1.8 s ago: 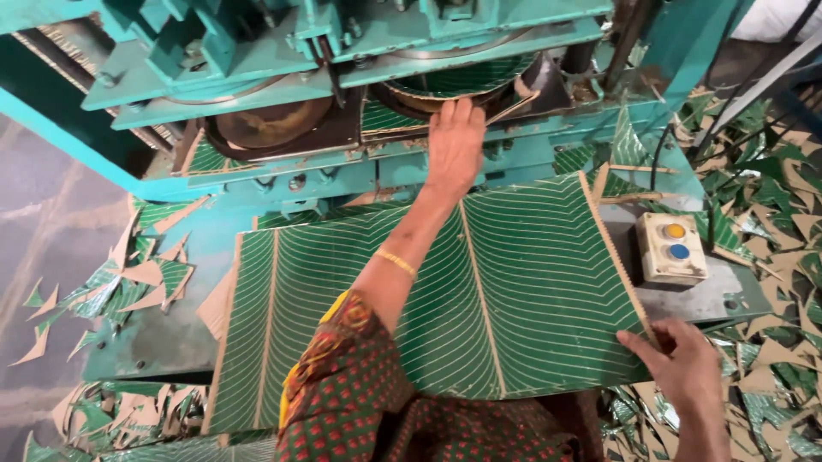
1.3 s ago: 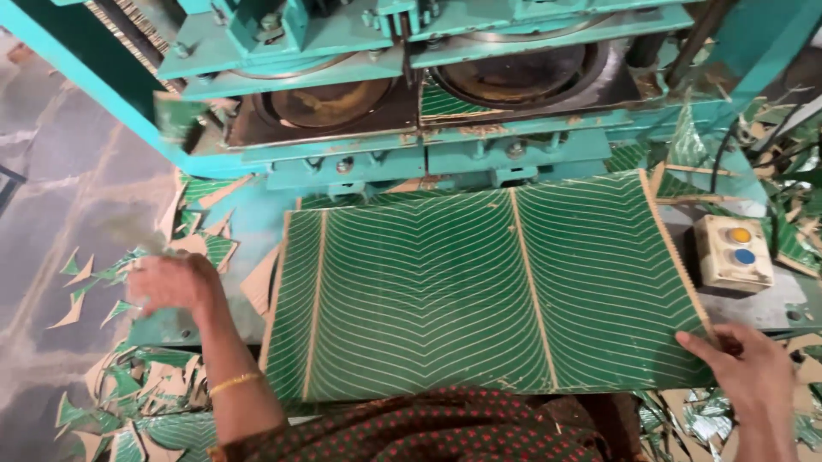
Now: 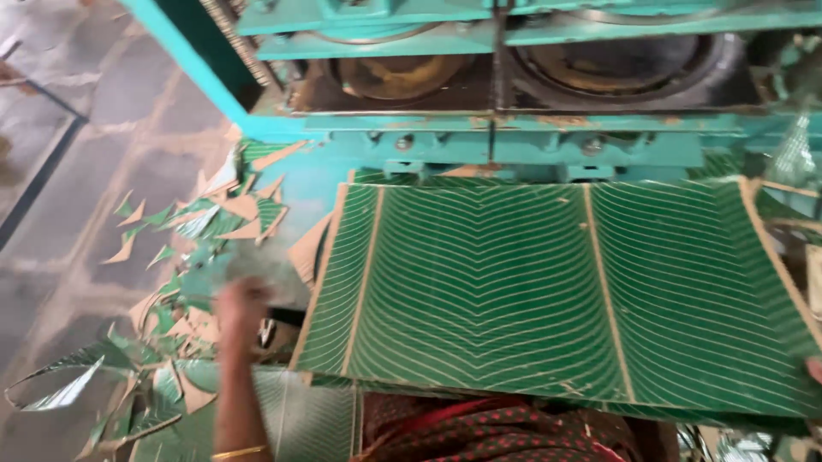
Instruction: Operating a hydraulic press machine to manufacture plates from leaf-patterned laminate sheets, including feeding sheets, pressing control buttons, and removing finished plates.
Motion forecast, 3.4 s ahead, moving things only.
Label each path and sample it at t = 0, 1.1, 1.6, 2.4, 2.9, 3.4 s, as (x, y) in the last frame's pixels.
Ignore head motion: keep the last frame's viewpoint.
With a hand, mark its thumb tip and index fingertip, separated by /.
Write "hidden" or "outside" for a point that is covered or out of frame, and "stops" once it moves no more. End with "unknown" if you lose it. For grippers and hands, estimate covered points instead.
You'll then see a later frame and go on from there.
green leaf-patterned laminate sheet: (546, 293) (521, 210) (503, 215) (517, 107) (514, 109) (521, 108)
left hand: (266, 290)/(257, 287) (325, 279)/(317, 272) (322, 291)/(316, 270) (305, 131)/(302, 124) (305, 131)/(297, 123) (302, 140)/(267, 128)

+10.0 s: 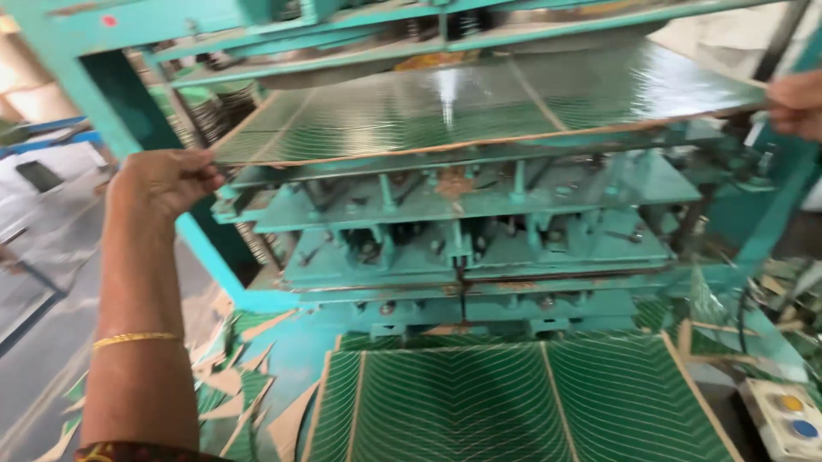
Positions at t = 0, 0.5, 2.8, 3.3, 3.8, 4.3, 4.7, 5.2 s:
green leaf-patterned laminate sheet: (482, 105) (461, 106) (390, 70) hidden hidden hidden hidden hidden
green laminate offcut: hidden hidden hidden (636, 262) (636, 262) (636, 262) (636, 262) (607, 336)
left hand: (205, 151)/(206, 154) (215, 141)/(215, 146) (405, 437)/(365, 404) (411, 442)/(373, 406) (412, 420)/(380, 387) (563, 295)/(550, 247) (580, 293)/(564, 271) (570, 339)/(559, 338)

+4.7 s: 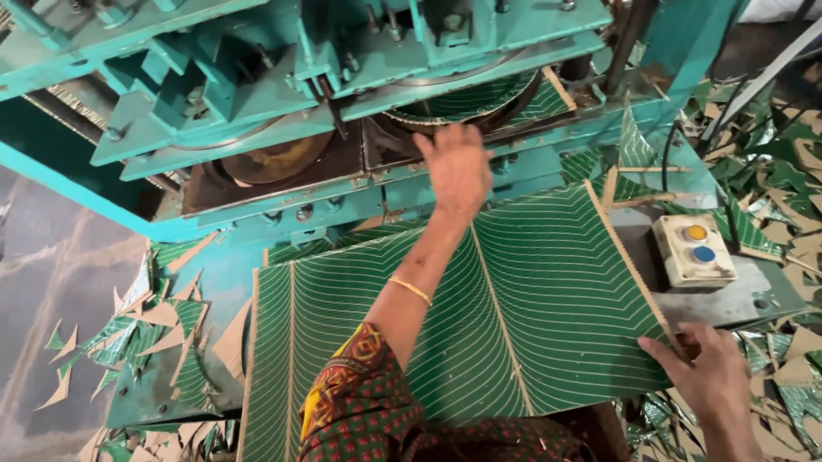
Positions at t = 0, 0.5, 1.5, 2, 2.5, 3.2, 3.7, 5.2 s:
green leaf-patterned laminate sheet: (443, 321) (443, 321) (469, 316) (463, 273) (449, 238) (403, 140) (404, 139) (387, 131)
green laminate offcut: (546, 103) (510, 191) hidden hidden hidden hidden hidden hidden
left hand: (491, 153)/(472, 130) (477, 203)/(465, 204) (249, 365)/(236, 369) (230, 376)/(221, 367) (240, 368)/(225, 349) (205, 210)/(201, 199) (203, 206)/(200, 195) (335, 335)/(300, 309)
right hand: (644, 347)/(684, 328) (638, 336)/(673, 328) (667, 309)/(672, 318) (695, 336)/(711, 339) (694, 287)/(700, 283) (614, 106)/(618, 104) (605, 104)/(610, 98) (676, 260)/(706, 245)

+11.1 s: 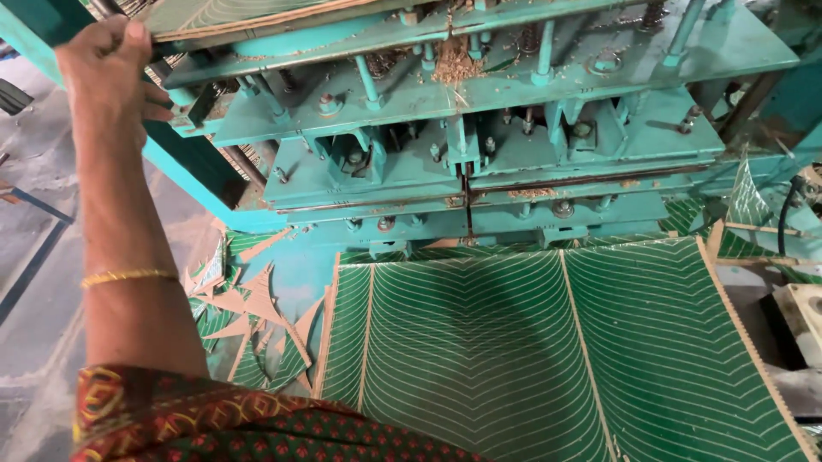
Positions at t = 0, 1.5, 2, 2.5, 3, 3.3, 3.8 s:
green leaf-patterned laminate sheet: (334, 10) outside outside hidden hidden hidden hidden
left hand: (146, 30)/(150, 36) (416, 344)/(381, 314) outside/(649, 231) unknown

